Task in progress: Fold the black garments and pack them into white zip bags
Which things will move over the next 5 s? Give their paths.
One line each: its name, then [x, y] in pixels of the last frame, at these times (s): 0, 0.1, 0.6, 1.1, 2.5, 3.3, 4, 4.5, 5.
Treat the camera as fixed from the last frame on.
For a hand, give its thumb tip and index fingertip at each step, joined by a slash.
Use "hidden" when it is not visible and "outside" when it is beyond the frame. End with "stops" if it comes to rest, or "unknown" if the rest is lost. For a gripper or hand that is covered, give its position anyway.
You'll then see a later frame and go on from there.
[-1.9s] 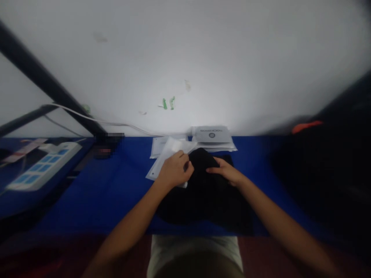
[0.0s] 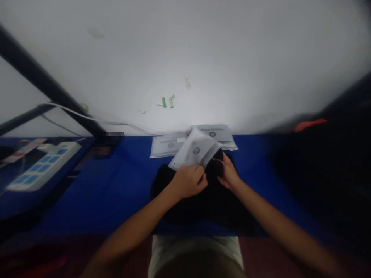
white zip bag with logo: [194, 151] [196, 155] [199, 161] [193, 161] [202, 161] [200, 166] [219, 149] [212, 133] [213, 133]
black garment: [214, 165] [213, 165] [206, 163] hidden hidden hidden hidden hidden hidden
left hand: [203, 175]/[200, 178] [205, 176]/[202, 180] [212, 185]/[208, 187] [205, 181]/[202, 183] [206, 183]/[203, 179] [202, 183]/[208, 184] [215, 198]/[216, 197] [217, 197]/[213, 191] [212, 209]/[208, 201]
right hand: [212, 159]/[213, 148] [210, 160]/[213, 147] [202, 166]/[210, 150] [208, 169]/[208, 171] [210, 180]/[205, 175] [221, 157]/[221, 156] [230, 151]/[223, 138] [202, 148]/[201, 131] [202, 149]/[202, 132]

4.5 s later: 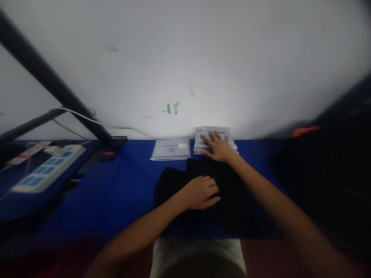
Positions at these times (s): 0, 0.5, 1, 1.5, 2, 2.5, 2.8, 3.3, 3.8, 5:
black garment: [206, 189] [206, 189] [205, 203] [207, 203] [207, 190] [211, 186] [206, 192] [194, 194] [215, 189] [208, 191]
left hand: [220, 200]/[216, 194] [215, 211]/[211, 204] [174, 240]/[172, 231] [167, 213]/[167, 213] [187, 173]/[186, 168] [193, 172]/[194, 171] [188, 201]/[191, 198] [162, 185]/[161, 175] [203, 196]/[204, 186] [192, 168]/[190, 156]
right hand: [204, 153]/[203, 136] [204, 154]/[204, 137] [242, 241]/[242, 232] [258, 207]/[253, 202] [234, 173]/[231, 164] [242, 173]/[237, 171] [248, 202]/[242, 200] [225, 188]/[224, 190] [218, 178]/[217, 177] [210, 192]/[203, 184]

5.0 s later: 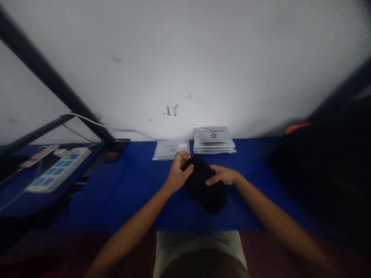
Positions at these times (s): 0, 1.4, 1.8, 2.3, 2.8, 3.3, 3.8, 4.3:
white zip bag with logo: [171, 150] [172, 157] [181, 167] [187, 161] [189, 163] [191, 173] [196, 173] [195, 173]
black garment: [205, 184] [201, 180] [207, 193] [203, 184] [205, 178] [207, 180] [206, 173] [204, 173]
left hand: [191, 164]/[189, 154] [180, 170]/[179, 170] [194, 178]/[188, 182] [190, 189]/[187, 188] [194, 195]/[191, 192] [203, 202]/[202, 199] [209, 200]/[208, 196] [208, 194]/[212, 194]
right hand: [208, 186]/[202, 179] [203, 176]/[199, 165] [204, 187]/[196, 175] [204, 174]/[200, 166] [205, 168]/[203, 162] [203, 171]/[200, 163] [202, 177]/[201, 159] [199, 184]/[197, 162]

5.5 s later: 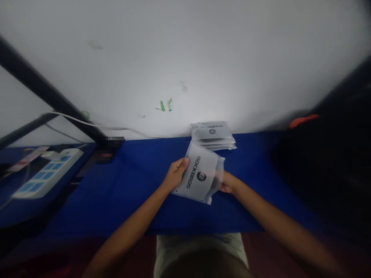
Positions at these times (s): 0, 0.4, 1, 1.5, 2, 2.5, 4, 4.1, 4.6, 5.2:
white zip bag with logo: [199, 174] [212, 166] [207, 159] [205, 163] [209, 165] [198, 158] [214, 132] [214, 132] [213, 135] [214, 130]
left hand: [189, 159]/[191, 166] [195, 165]/[198, 165] [194, 170]/[191, 177] [190, 166]/[188, 174] [196, 173]/[192, 181] [185, 164]/[178, 173] [200, 184]/[196, 187] [201, 186]/[196, 188] [201, 182]/[197, 185] [194, 161]/[190, 163]
right hand: [201, 172]/[197, 170] [211, 159]/[205, 160] [209, 163]/[207, 155] [200, 187]/[198, 184] [201, 183]/[196, 183] [210, 168]/[209, 169] [206, 143]/[205, 125] [201, 145]/[201, 126] [198, 149]/[199, 132] [198, 149]/[199, 143]

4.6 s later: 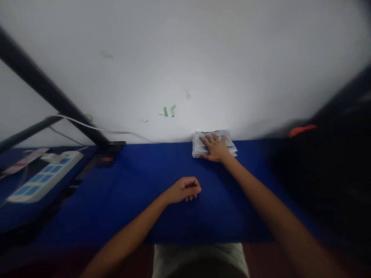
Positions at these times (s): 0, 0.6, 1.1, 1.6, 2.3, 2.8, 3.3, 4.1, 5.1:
left hand: [202, 189]/[198, 191] [194, 167]/[191, 169] [195, 170]/[192, 172] stops
right hand: [198, 155]/[200, 138] [199, 155]/[200, 149] [199, 167]/[207, 172] [199, 171]/[203, 174] [200, 172]/[198, 172] [199, 173]/[198, 172] [199, 174]/[198, 173] [200, 172]/[198, 173] [205, 158]/[204, 159]

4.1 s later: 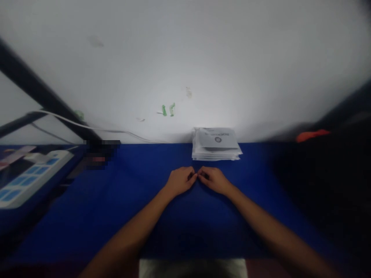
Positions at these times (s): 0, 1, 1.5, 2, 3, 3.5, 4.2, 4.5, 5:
white zip bag with logo: [217, 139] [217, 139] [218, 140] [207, 201] [179, 202] [180, 195] [203, 169] [203, 162] [175, 164]
black garment: hidden hidden hidden hidden hidden hidden [217, 167] [218, 165] [195, 191]
left hand: [195, 175]/[193, 177] [197, 175]/[193, 177] [196, 175]/[193, 177] [182, 156]/[183, 163] [182, 165]/[183, 169] [176, 159]/[177, 163] [184, 159]/[181, 153] [183, 166]/[177, 170] [157, 152]/[153, 154]
right hand: [200, 177]/[198, 178] [206, 163]/[205, 163] [223, 151]/[222, 157] [208, 180]/[207, 183] [190, 189]/[198, 194] [193, 186]/[192, 182] [210, 171]/[209, 163] [214, 164]/[213, 159] [199, 184]/[197, 178]

